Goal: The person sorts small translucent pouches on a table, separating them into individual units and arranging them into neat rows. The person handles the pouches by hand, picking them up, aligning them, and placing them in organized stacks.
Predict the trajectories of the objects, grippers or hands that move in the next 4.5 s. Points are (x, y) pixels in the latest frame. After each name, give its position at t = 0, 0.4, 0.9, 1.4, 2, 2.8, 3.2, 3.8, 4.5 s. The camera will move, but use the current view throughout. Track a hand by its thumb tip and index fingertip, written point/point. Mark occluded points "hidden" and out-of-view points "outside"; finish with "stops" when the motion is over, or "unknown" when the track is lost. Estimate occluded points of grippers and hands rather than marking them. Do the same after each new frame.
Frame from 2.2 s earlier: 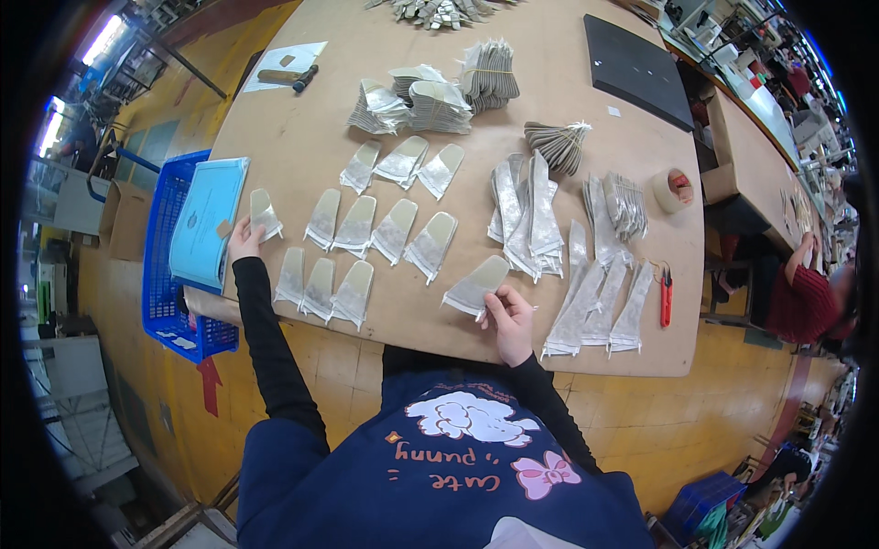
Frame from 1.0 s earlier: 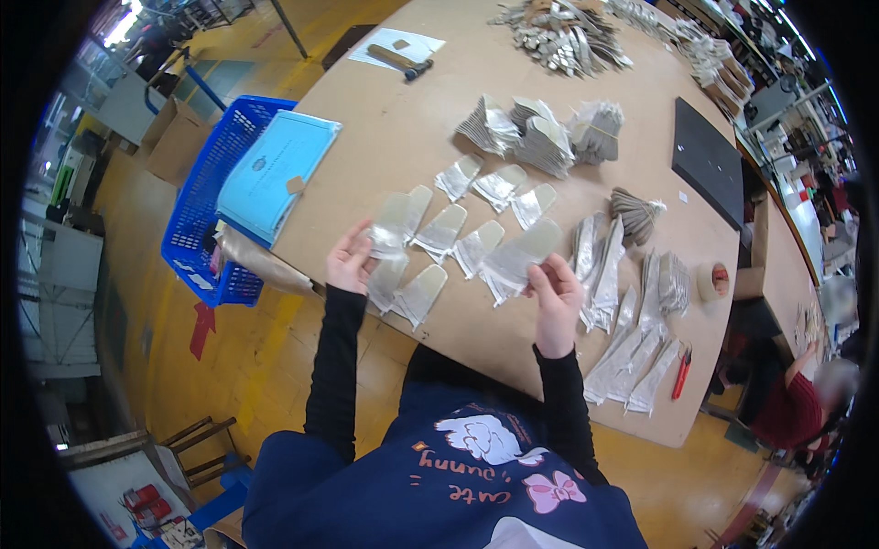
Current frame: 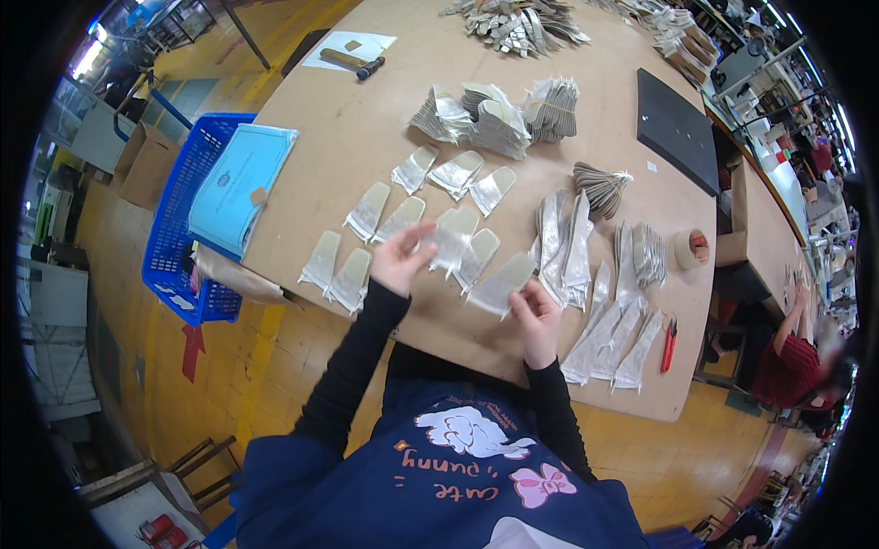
short translucent pouch: (452, 237) (503, 185) stops
short translucent pouch: (500, 284) (492, 304) (500, 301) (550, 305) (552, 305) (546, 303) (498, 294) (251, 197) (272, 213)
short translucent pouch: (477, 257) (477, 257) (485, 258) (468, 245) (465, 265) (448, 231) (441, 238) stops
left hand: (433, 248)/(430, 224) (491, 190)/(494, 184) (479, 278)/(480, 243) (476, 266)/(463, 241) (477, 266)/(468, 255) (440, 242)/(433, 224) (467, 289)/(472, 273) (239, 198)/(235, 189) (397, 305)/(377, 288)
right hand: (512, 297)/(514, 281) (503, 316)/(504, 305) (510, 315)/(510, 302) (558, 306)/(559, 292) (563, 304)/(561, 288) (554, 304)/(553, 290) (503, 307)/(502, 294) (497, 310)/(491, 297) (514, 306)/(509, 297)

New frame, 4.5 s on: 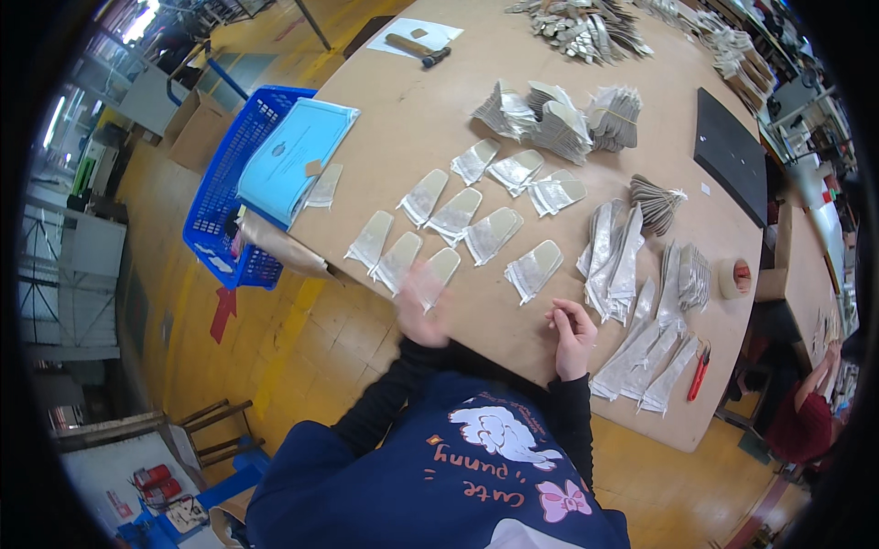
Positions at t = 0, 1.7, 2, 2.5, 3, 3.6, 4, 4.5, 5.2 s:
long translucent pouch: hidden hidden hidden (632, 263) (596, 327) (592, 312) (582, 332) (577, 353) (577, 358)
long translucent pouch: hidden hidden hidden (620, 267) (588, 333) (680, 344) (688, 356) (687, 384) (685, 384)
long translucent pouch: hidden hidden hidden hidden (666, 355) (666, 355) (666, 355) (666, 355) (636, 358)
left hand: (441, 293)/(424, 274) (500, 340)/(507, 336) (501, 339)/(509, 334) (507, 338)/(516, 330) (571, 325)/(573, 330) (565, 300)/(564, 302) (555, 315)/(553, 316) (555, 339)/(549, 340) (554, 346)/(548, 346)
right hand: (557, 311)/(554, 301) (619, 367)/(644, 359) (619, 295)/(643, 279) (628, 291)/(636, 282) (603, 351)/(605, 355) (680, 362)/(680, 364) (688, 376)/(687, 379) (685, 399)/(689, 398) (597, 365)/(621, 352)

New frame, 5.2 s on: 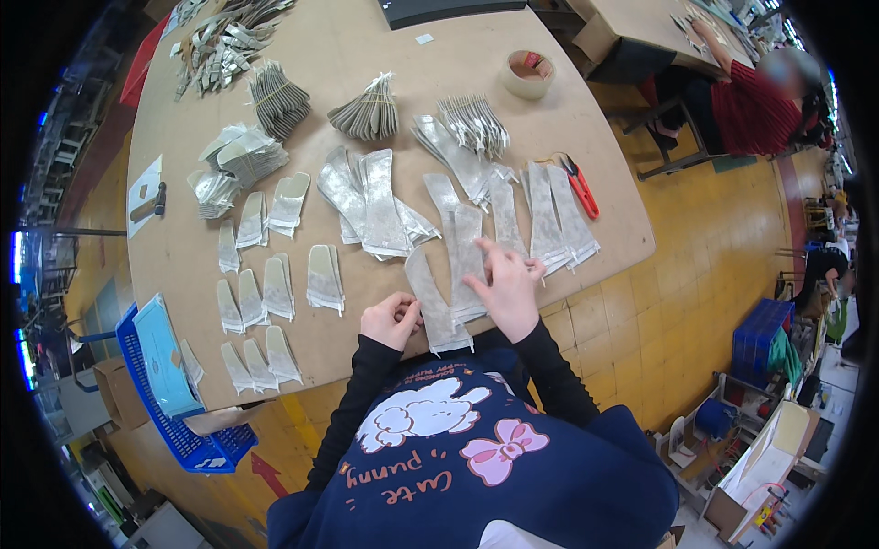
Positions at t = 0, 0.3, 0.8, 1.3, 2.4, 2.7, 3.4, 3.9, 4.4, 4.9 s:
long translucent pouch: (468, 261) (480, 230) (598, 214) (604, 223) stops
long translucent pouch: hidden hidden (482, 277) (448, 260) (444, 249) stops
long translucent pouch: hidden hidden hidden hidden hidden hidden (332, 186) (333, 206) (352, 283) (358, 215)
left hand: (418, 305)/(417, 306) (421, 302)/(421, 301) (427, 301)/(416, 281) (435, 300)/(425, 275) (435, 294)/(438, 280) (419, 298)/(424, 288) (387, 226)/(365, 194) (347, 234)/(337, 218) (381, 302)/(359, 271) (374, 243)/(358, 227)
right hand: (468, 282)/(478, 250) (492, 256)/(496, 230) (611, 218)/(613, 210) (469, 299)/(466, 285) (629, 248)/(628, 243) (642, 249)/(642, 245) (497, 269)/(496, 262) stops

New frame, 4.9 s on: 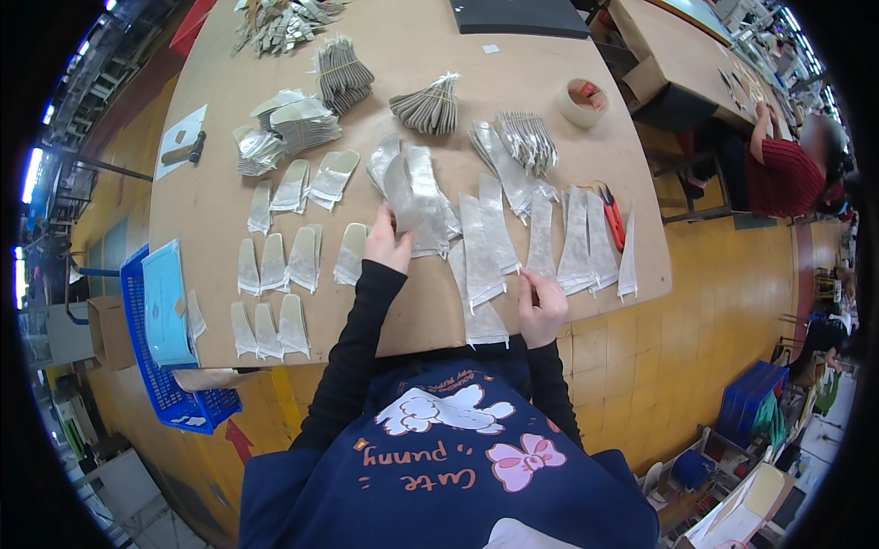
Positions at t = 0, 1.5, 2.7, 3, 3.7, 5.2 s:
long translucent pouch: (411, 200) (456, 254) (493, 243) (493, 243) (493, 243) hidden
long translucent pouch: hidden (583, 273) (442, 282) (397, 282) (406, 286) (410, 290)
long translucent pouch: (575, 240) (575, 240) (575, 240) (575, 240) (587, 240) (401, 287)
left hand: (409, 233)/(397, 215) (436, 295)/(434, 267) (449, 309)/(445, 301) (401, 289)/(399, 294) (406, 288)/(400, 294) (405, 299)/(395, 286)
right hand: (525, 278)/(525, 272) (589, 265)/(585, 260) (489, 276)/(486, 266) (624, 259)/(622, 253) (601, 257)/(604, 251) (418, 309)/(415, 282)

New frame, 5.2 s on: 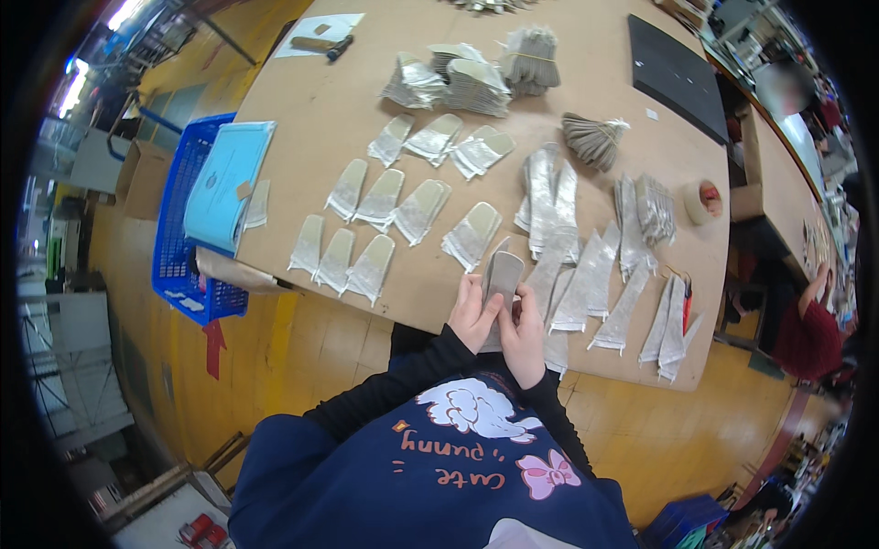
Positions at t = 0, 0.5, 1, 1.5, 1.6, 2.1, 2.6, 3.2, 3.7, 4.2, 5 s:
long translucent pouch: (501, 288) (548, 297) (525, 299) (522, 392) (569, 382) (536, 380) (598, 387) (520, 319) (507, 311) (541, 323) (502, 351)
long translucent pouch: (504, 283) (544, 292) (515, 296) (497, 390) (555, 382) (513, 381) (586, 388) (507, 313) (510, 305) (517, 298) (517, 298)
short translucent pouch: (335, 259) (335, 259) (335, 259) (335, 259) (335, 259) (335, 259) (335, 259) (304, 248) (446, 300) (455, 333) (471, 330)
short translucent pouch: hidden hidden hidden hidden hidden hidden hidden (300, 252) (443, 295) (439, 285) (439, 285)
left hand: (496, 295)/(486, 277) (391, 229)/(392, 218) (281, 233)/(280, 226) (323, 210)/(325, 202) (342, 198)/(345, 191) (311, 199)/(312, 190) (295, 248)/(293, 240) (306, 262)/(294, 249) (432, 296)/(433, 283) (450, 321)/(452, 311) (461, 328)/(463, 290)
right hand: (502, 309)/(510, 283) (563, 279)/(571, 257) (532, 315)/(536, 288) (537, 391)/(531, 370) (541, 381)/(537, 365) (566, 384)/(563, 369) (597, 330)/(600, 317) (547, 318)/(546, 308) (520, 325)/(527, 303) (538, 327)/(539, 315) (509, 350)/(515, 342)

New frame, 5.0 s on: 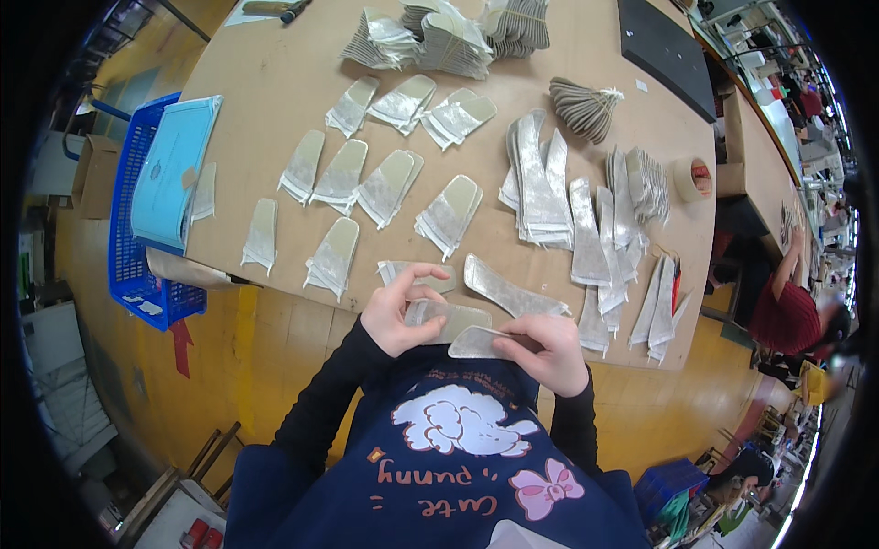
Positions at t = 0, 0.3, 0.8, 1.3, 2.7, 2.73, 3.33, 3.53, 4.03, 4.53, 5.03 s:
long translucent pouch: (489, 343) (490, 346) (501, 355) (492, 339) (481, 324) (481, 324) (481, 324) (481, 324) hidden hidden hidden
long translucent pouch: (511, 292) (511, 292) (511, 292) (511, 292) (507, 291) (517, 284) (581, 314) (570, 332) (520, 348) (514, 348) (514, 341)
short translucent pouch: (453, 323) (459, 320) (469, 326) (470, 327) (435, 312) (435, 312) hidden hidden hidden hidden hidden
short translucent pouch: (416, 276) (416, 276) (416, 276) (416, 276) (417, 277) (417, 277) (478, 310) (478, 314) (464, 308) stops
left hand: (442, 322)/(441, 278) (447, 321)/(446, 279) (456, 324)/(450, 288) (458, 332)/(473, 320) (421, 294)/(412, 268) (414, 289)/(402, 262) (463, 313)/(467, 303) (465, 317)/(468, 310) (463, 317)/(467, 313) (464, 326)/(468, 319) (477, 328)/(475, 320)
right hand: (497, 344)/(504, 334) (505, 347)/(510, 340) (522, 353)/(527, 345) (507, 335)/(514, 332) (507, 295)/(516, 275) (512, 293)/(521, 273) (571, 317)/(576, 288) (555, 329)/(557, 303) (514, 347)/(512, 329) (510, 345)/(509, 328) (510, 331)/(513, 318)

